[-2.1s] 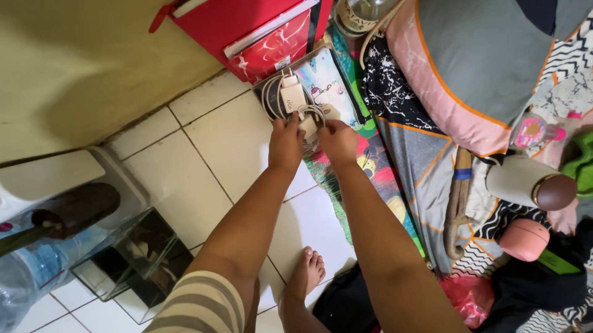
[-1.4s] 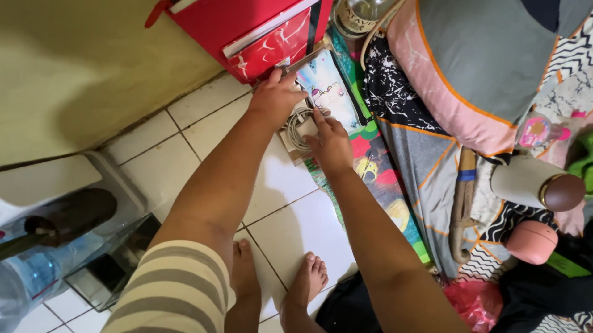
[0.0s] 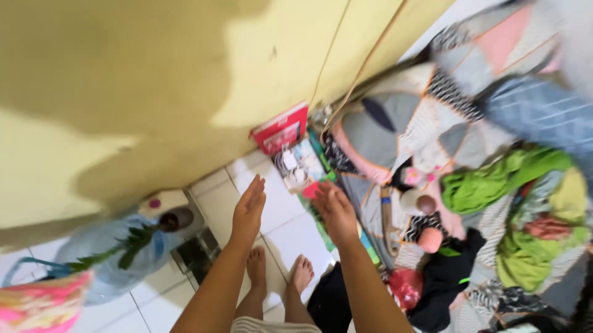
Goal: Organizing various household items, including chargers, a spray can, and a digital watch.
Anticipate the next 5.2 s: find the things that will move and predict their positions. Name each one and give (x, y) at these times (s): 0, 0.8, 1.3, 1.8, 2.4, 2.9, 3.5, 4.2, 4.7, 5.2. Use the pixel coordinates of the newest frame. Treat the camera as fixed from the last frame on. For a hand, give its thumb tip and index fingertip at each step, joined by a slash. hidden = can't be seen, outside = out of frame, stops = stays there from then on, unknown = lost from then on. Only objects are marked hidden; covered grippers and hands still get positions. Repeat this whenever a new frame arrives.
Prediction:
left hand: (263, 197)/(258, 179) outside unknown

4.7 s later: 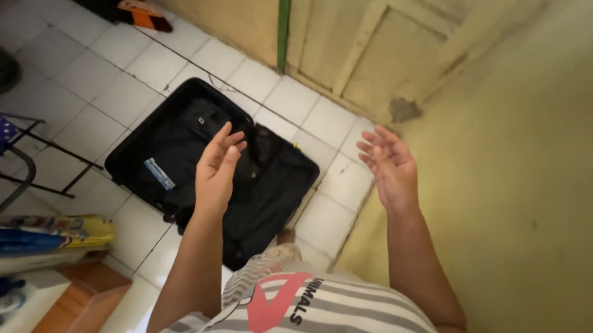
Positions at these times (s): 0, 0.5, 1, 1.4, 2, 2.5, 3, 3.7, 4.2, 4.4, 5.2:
left hand: (234, 151)/(229, 127) (282, 60)/(268, 42) (286, 71)/(263, 64) (268, 55)/(244, 53) (235, 1)/(214, 5) outside/(134, 2) outside/(149, 13) (176, 97)/(180, 112) (202, 148)/(207, 156) (209, 158)/(212, 166) (199, 160)/(202, 167)
right hand: (378, 149)/(378, 130) (400, 43)/(394, 30) outside outside outside outside outside (129, 101)/(127, 113) (178, 164)/(177, 170) (195, 171)/(194, 177) (189, 166)/(187, 172)

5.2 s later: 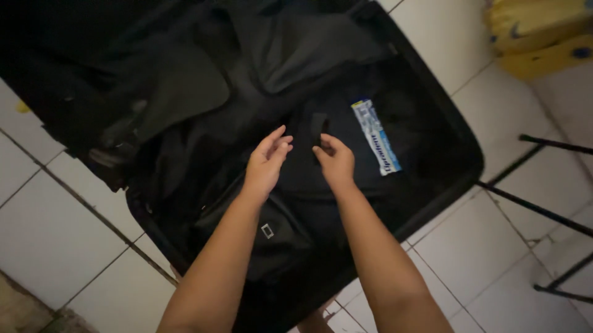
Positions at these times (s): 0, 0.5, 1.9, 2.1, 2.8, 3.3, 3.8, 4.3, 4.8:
black digital watch: (319, 127) (376, 175) hidden hidden hidden hidden hidden hidden hidden
left hand: (285, 145)/(283, 127) (322, 178)/(348, 172) unknown
right hand: (315, 149)/(322, 136) (366, 221)/(371, 206) unknown

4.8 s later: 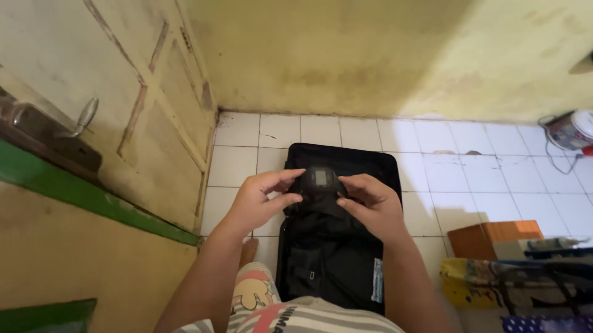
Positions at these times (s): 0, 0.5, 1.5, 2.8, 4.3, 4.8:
black digital watch: (321, 180) (266, 78) outside outside outside outside
left hand: (298, 199)/(301, 171) (245, 82)/(253, 63) outside outside outside outside
right hand: (341, 203)/(341, 182) (270, 103)/(274, 87) outside (451, 15)/(464, 13) outside outside

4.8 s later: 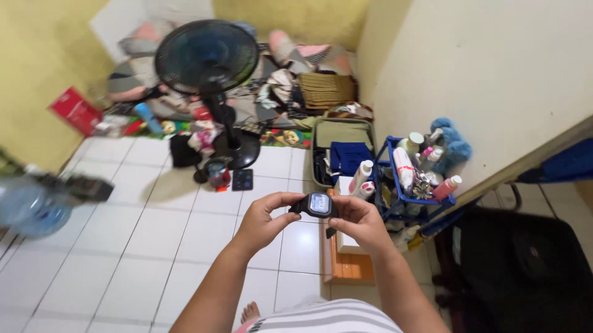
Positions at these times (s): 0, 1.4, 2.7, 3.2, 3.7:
black digital watch: (319, 204) (345, 138) (307, 195) (331, 196) (354, 203)
left hand: (298, 218)/(303, 199) (334, 120)/(351, 119) (298, 185)/(307, 184) (323, 186)/(333, 185) (346, 193)/(356, 193)
right hand: (333, 223)/(330, 204) (336, 156)/(353, 157) (303, 206)/(314, 203) (326, 208)/(336, 206) (348, 212)/(358, 211)

